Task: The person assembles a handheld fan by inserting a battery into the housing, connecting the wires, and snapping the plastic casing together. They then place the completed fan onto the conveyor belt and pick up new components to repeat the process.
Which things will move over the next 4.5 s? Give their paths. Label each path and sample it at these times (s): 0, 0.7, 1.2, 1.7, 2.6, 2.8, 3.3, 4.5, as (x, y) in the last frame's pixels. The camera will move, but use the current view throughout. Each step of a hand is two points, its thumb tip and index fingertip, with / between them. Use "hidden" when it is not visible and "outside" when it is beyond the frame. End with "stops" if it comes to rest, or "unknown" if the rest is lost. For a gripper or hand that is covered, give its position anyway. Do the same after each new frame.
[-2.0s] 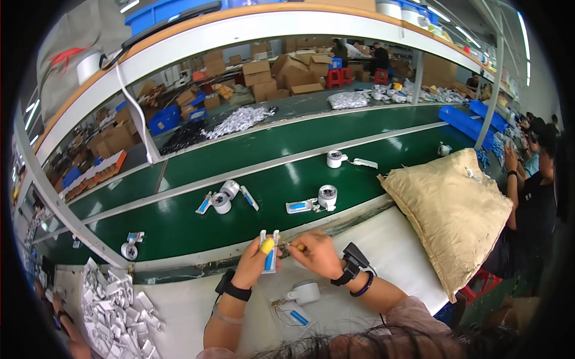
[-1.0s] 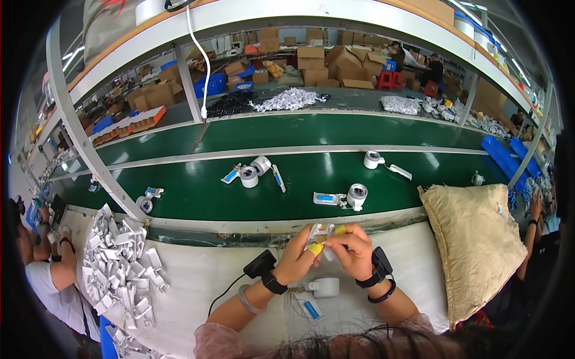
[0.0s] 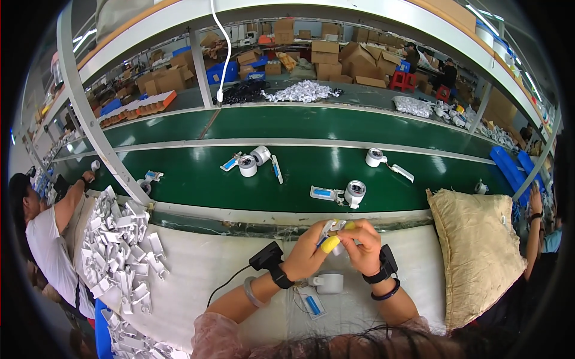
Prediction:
white handheld fan with blue battery: (332, 236) (328, 238) (312, 230) (321, 236) (332, 236) (332, 235) (326, 232) (344, 234)
left hand: (333, 242)/(334, 224) (326, 228)/(331, 230) (304, 205)/(318, 225) (318, 218)/(329, 224) (335, 238)/(336, 225) (336, 239)/(336, 223) (319, 219)/(329, 216) (334, 241)/(341, 238)
right hand: (339, 237)/(340, 233) (334, 238)/(337, 233) (336, 232)/(338, 223) (332, 244)/(337, 219) (340, 238)/(341, 233) (339, 240)/(341, 234) (338, 249)/(336, 211) (356, 232)/(357, 202)

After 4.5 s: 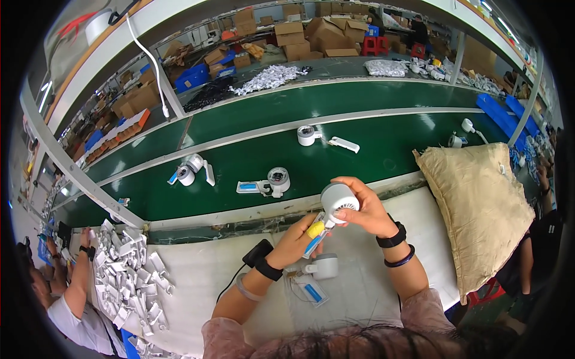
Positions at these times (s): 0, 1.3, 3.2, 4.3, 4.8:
white handheld fan with blue battery: (329, 217) (309, 234) (289, 211) stops
left hand: (321, 226)/(329, 221) (302, 217)/(316, 216) (289, 203)/(284, 190) (293, 206)/(285, 193) (287, 202)/(282, 191)
right hand: (338, 214)/(335, 182) (309, 230)/(319, 197) (304, 241)/(303, 237) (306, 238)/(304, 209) (305, 245)/(297, 211)

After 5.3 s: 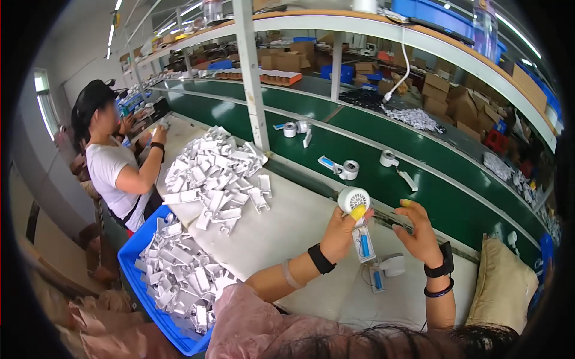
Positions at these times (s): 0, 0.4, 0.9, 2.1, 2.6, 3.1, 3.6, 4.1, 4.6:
white handheld fan with blue battery: (358, 221) (277, 257) (244, 263) (261, 244) (264, 246) (258, 252) (260, 255) stops
white plastic handle cover: (226, 224) (226, 224) (231, 226) (278, 255) (279, 257) (275, 264) (280, 265) stops
left hand: (360, 211)/(356, 202) (274, 249)/(273, 238) (238, 256)/(238, 247) (256, 238)/(253, 230) (260, 241)/(258, 232) (264, 253)/(261, 236) (267, 258)/(266, 238) (274, 261)/(271, 240) (269, 251)/(267, 236)
right hand: (397, 228)/(397, 210) (282, 223)/(276, 211) (253, 220)/(247, 219) (277, 266)/(285, 246) (276, 268)/(286, 249) (270, 278)/(282, 257) (271, 276)/(278, 254) (275, 276)/(282, 255) (283, 281)/(286, 273)

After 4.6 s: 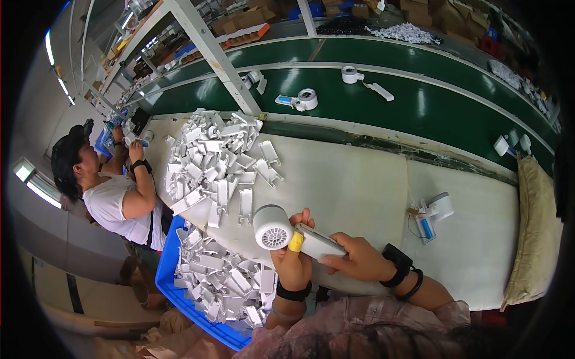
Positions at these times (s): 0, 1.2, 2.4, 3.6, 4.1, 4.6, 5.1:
white handheld fan with blue battery: (293, 236) (366, 91) (356, 86) stops
white plastic handle cover: (320, 244) (361, 109) (347, 92) stops
white handheld fan with blue battery: (299, 101) (299, 101) (368, 136) (374, 176) (404, 192) (424, 167) (424, 158)
left hand: (298, 234)/(290, 216) (369, 96)/(359, 85) (362, 156)/(352, 130) (362, 163)/(364, 156) (400, 190)/(390, 160) (407, 163)/(410, 155) (417, 152)/(422, 152)
right hand: (324, 261)/(325, 247) (367, 250)/(361, 245) (383, 230)/(384, 208) (385, 192)/(384, 190) (411, 180)/(408, 178) (430, 183)/(424, 185) (439, 166)/(440, 162)

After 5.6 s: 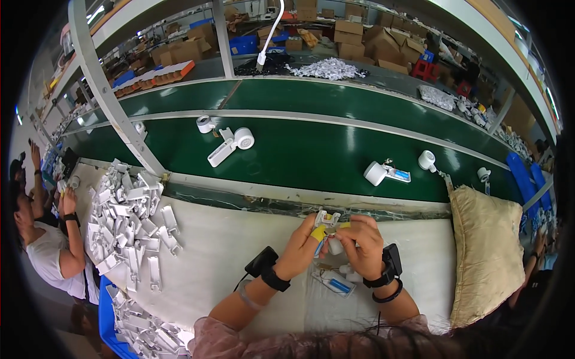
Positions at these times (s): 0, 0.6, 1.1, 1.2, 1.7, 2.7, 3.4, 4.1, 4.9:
white handheld fan with blue battery: (327, 233) (332, 234) (333, 235) (332, 235) (333, 235) (231, 150) stops
white handheld fan with blue battery: (211, 127) (211, 127) (211, 127) (211, 127) (211, 127) (211, 127) (188, 119) (301, 194) (360, 232)
left hand: (320, 229)/(329, 219) (323, 236)/(333, 225) (327, 241)/(334, 226) (330, 244)/(333, 225) (326, 241)/(329, 225) (196, 133)/(195, 128) (199, 128)/(196, 124) (268, 185)/(279, 171) (315, 211)/(318, 203)
right hand: (341, 236)/(340, 232) (341, 239)/(340, 234) (339, 239)/(340, 233) (340, 238)/(341, 232) (339, 239)/(338, 234) (336, 243)/(334, 238) (337, 254)/(335, 249) (332, 240)/(334, 210) (335, 232)/(325, 236)

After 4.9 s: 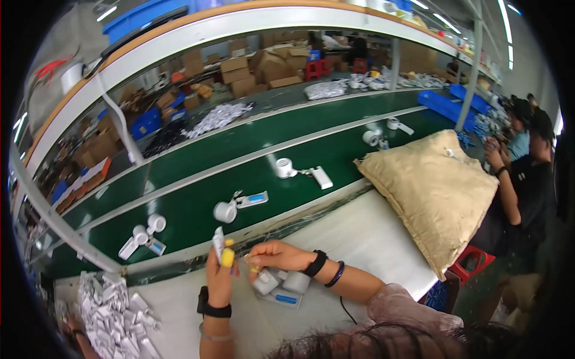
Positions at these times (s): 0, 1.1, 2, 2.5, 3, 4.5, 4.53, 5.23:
white handheld fan with blue battery: (230, 255) (220, 262) (221, 265) (223, 266) (228, 265) (131, 252) stops
white handheld fan with blue battery: (238, 206) (238, 206) (238, 206) (238, 206) (238, 206) (258, 251) (256, 251) (252, 260)
left hand: (228, 251)/(232, 243) (236, 262)/(239, 247) (254, 270)/(251, 250) (257, 267)/(251, 249) (248, 265)/(249, 253) (267, 270)/(261, 249) (261, 265)/(253, 245) (249, 254)/(214, 229)
right hand: (253, 260)/(249, 267) (255, 264)/(252, 258) (264, 261)/(258, 259) (262, 262)/(258, 258) (260, 262)/(256, 258) (264, 237)/(259, 245) (264, 237)/(260, 244) (268, 265)/(266, 271)

